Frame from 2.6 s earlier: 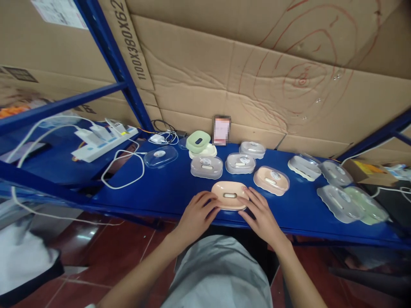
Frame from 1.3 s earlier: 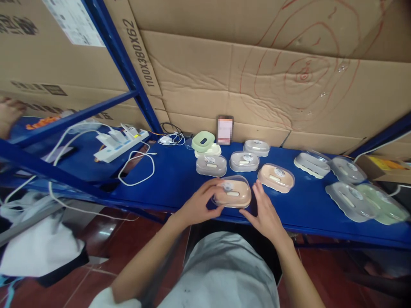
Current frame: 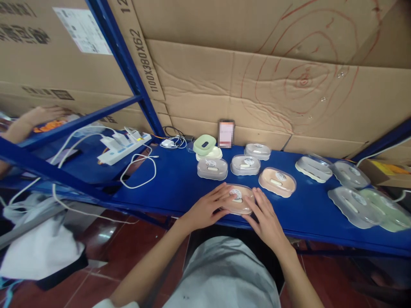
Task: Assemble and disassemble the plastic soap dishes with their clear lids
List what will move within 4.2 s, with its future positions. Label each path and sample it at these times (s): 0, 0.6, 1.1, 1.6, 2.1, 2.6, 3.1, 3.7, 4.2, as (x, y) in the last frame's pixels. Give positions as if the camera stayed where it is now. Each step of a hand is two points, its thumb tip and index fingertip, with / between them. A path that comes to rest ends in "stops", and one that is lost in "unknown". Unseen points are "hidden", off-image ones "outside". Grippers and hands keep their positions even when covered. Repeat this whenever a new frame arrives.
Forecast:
peach soap dish insert: (238, 199) (240, 198) (241, 198) (244, 197) (256, 195) (270, 190) stops
clear soap dish lid: (238, 196) (240, 194) (241, 196) (244, 193) (258, 191) (270, 186) (273, 185) stops
cream soap dish base: hidden hidden hidden hidden (254, 205) (266, 200) (266, 200) (266, 200) hidden
green soap dish insert: (205, 145) (205, 145) (205, 145) (205, 145) (205, 145) (205, 145) (205, 145) (198, 159) (191, 176)
cream soap dish base: (211, 154) (211, 154) (211, 154) (211, 154) (211, 154) (204, 159) (189, 186) (224, 199) (230, 195)
left hand: (228, 212)/(238, 195) (232, 209)/(242, 193) (232, 211)/(244, 198) (235, 209)/(245, 194) (201, 176)/(209, 170) (199, 171)/(203, 166) (182, 200)/(187, 196) (189, 172)/(190, 163) (179, 191)/(179, 186)
right hand: (246, 214)/(245, 197) (250, 210)/(245, 195) (249, 214)/(247, 200) (252, 212)/(251, 196) (264, 209)/(265, 194) (241, 209)/(234, 196) (218, 193)/(219, 177) (233, 213)/(230, 203) (243, 209)/(241, 191)

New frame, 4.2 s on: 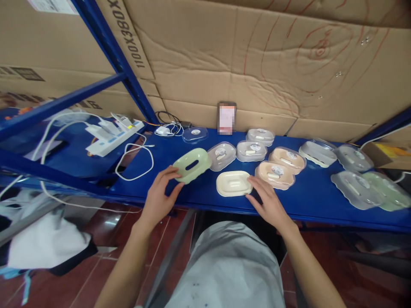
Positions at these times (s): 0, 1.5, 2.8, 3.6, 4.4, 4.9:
green soap dish insert: (192, 165) (238, 178) (241, 182) (239, 182) (240, 178) (235, 185)
cream soap dish base: (234, 183) (238, 189) (240, 194) hidden (239, 190) hidden
clear soap dish lid: (195, 134) (195, 134) (242, 178) (241, 179) (241, 175) (236, 181)
left hand: (181, 182)/(180, 176) (225, 187)/(229, 183) (233, 191)/(237, 185) (233, 194)/(237, 184) (224, 129)/(222, 118) (234, 199)/(241, 181)
right hand: (248, 196)/(246, 180) (249, 190)/(247, 179) (248, 194)/(249, 175) (253, 192)/(246, 178) (252, 192)/(248, 176) (270, 189)/(270, 174)

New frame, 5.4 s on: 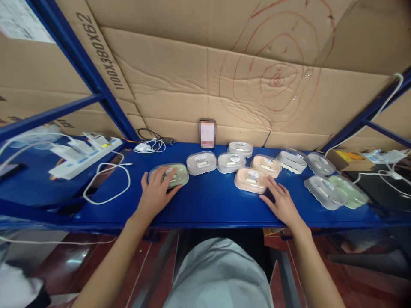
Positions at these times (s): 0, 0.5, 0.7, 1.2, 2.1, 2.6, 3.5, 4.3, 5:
gray soap dish insert: (292, 161) (292, 161) (292, 161) (271, 172) (224, 199) (216, 199) (217, 201) stops
cream soap dish base: (290, 169) (290, 169) hidden hidden (218, 214) (216, 211) hidden hidden hidden
clear soap dish lid: (296, 154) (296, 154) (296, 154) (296, 154) (296, 154) (272, 165) (218, 189) (217, 198) (218, 198)
left hand: (180, 186)/(179, 171) (206, 199)/(214, 186) (219, 190)/(227, 182) (239, 210)/(249, 201) (217, 219)/(221, 206) (207, 215)/(210, 206) (207, 218)/(203, 195) (207, 214)/(209, 205) (210, 214)/(212, 205)
right hand: (267, 193)/(269, 178) (306, 187)/(312, 177) (293, 168)/(297, 159) unknown

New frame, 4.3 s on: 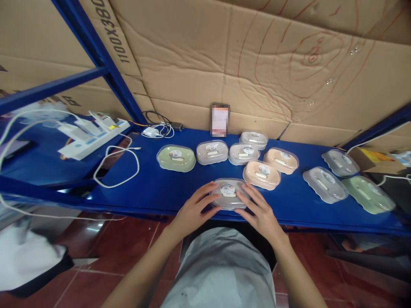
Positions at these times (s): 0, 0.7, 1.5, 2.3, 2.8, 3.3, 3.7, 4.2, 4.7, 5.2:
green soap dish insert: (177, 159) (177, 159) (177, 159) (177, 159) (177, 159) (177, 159) (177, 159) (177, 159) (180, 155) (182, 150)
clear soap dish lid: (177, 155) (177, 155) (180, 154) (180, 154) (180, 153) (174, 151) (178, 141) (180, 136) stops
peach soap dish insert: (281, 161) (281, 161) (281, 161) (281, 161) (281, 161) (281, 161) (281, 161) (281, 161) (274, 157) (273, 155)
clear soap dish lid: (283, 157) (283, 157) (281, 156) (278, 155) (280, 154) (280, 155) (277, 152) (279, 151) (285, 142) (285, 142)
left hand: (218, 206)/(220, 198) (221, 206)/(223, 198) (189, 166)/(191, 146) (191, 163)/(191, 147) (190, 162)/(192, 147) (185, 161)/(184, 146) (191, 146)/(188, 138) (188, 152)/(184, 152) (190, 171)/(194, 154) (192, 154)/(191, 152)
right hand: (239, 210)/(237, 193) (239, 210)/(239, 195) (282, 157)/(276, 152) (277, 151)/(274, 148) (277, 151)/(273, 148) (275, 162)/(276, 150) (277, 155)/(277, 148) (275, 154)/(275, 147) (275, 155)/(272, 153) (270, 161)/(268, 156)

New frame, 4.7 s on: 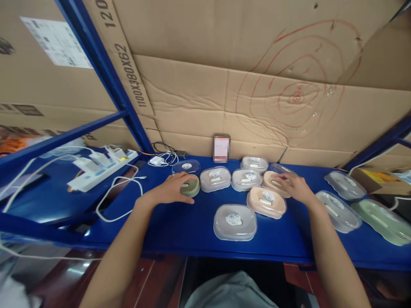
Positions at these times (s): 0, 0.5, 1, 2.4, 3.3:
green soap dish insert: (185, 186) (187, 179) (191, 176) (183, 181) (183, 181)
left hand: (194, 200)/(198, 182) (196, 182)/(195, 180) (199, 175)/(201, 173) (221, 189)/(225, 183) (223, 188)/(229, 184)
right hand: (277, 179)/(275, 177) (273, 186)/(271, 180) (270, 177)/(262, 170) (248, 188)/(242, 184) (256, 166)/(253, 158)

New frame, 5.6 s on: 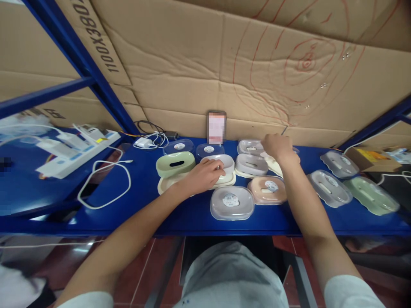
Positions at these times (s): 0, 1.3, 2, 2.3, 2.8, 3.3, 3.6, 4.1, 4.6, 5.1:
peach soap dish insert: (268, 191) (268, 191) (268, 191) (268, 191) (268, 191) (268, 191) (268, 191) (268, 191) (262, 186) (252, 159)
clear soap dish lid: (270, 187) (270, 187) (270, 187) (270, 187) (270, 187) (268, 180) (272, 179) (253, 166) (249, 163) hidden
gray soap dish insert: (232, 203) (232, 203) (232, 203) (232, 203) (232, 201) (236, 197) (237, 186) (185, 140) (180, 139) (180, 139)
cream soap dish base: hidden hidden (233, 214) (233, 214) (233, 214) (233, 214) (233, 214) (233, 214) (231, 202) (234, 198)
clear soap dish lid: (231, 200) (233, 199) (197, 150) (192, 150) (193, 145) (193, 145) (193, 145) hidden hidden hidden
gray soap dish insert: (251, 165) (251, 165) (245, 165) (246, 159) (225, 147) stops
gray soap dish insert: (251, 148) (260, 146) stops
left hand: (218, 173)/(223, 176) (232, 217)/(242, 197) (206, 157)/(204, 147) (205, 158)/(206, 150) (233, 202)/(232, 192) (239, 210)/(244, 206) (236, 194)/(240, 187) (187, 147)/(190, 143) (237, 208)/(234, 198) (241, 214)/(246, 209)
right hand: (256, 144)/(260, 142) (251, 148)/(247, 146) (246, 176)/(245, 166) (248, 165)/(244, 162) (250, 157)/(242, 157) (272, 197)/(269, 175) (275, 192)/(272, 173) (264, 178)/(256, 167) (262, 198)/(259, 188) (268, 170)/(260, 163)

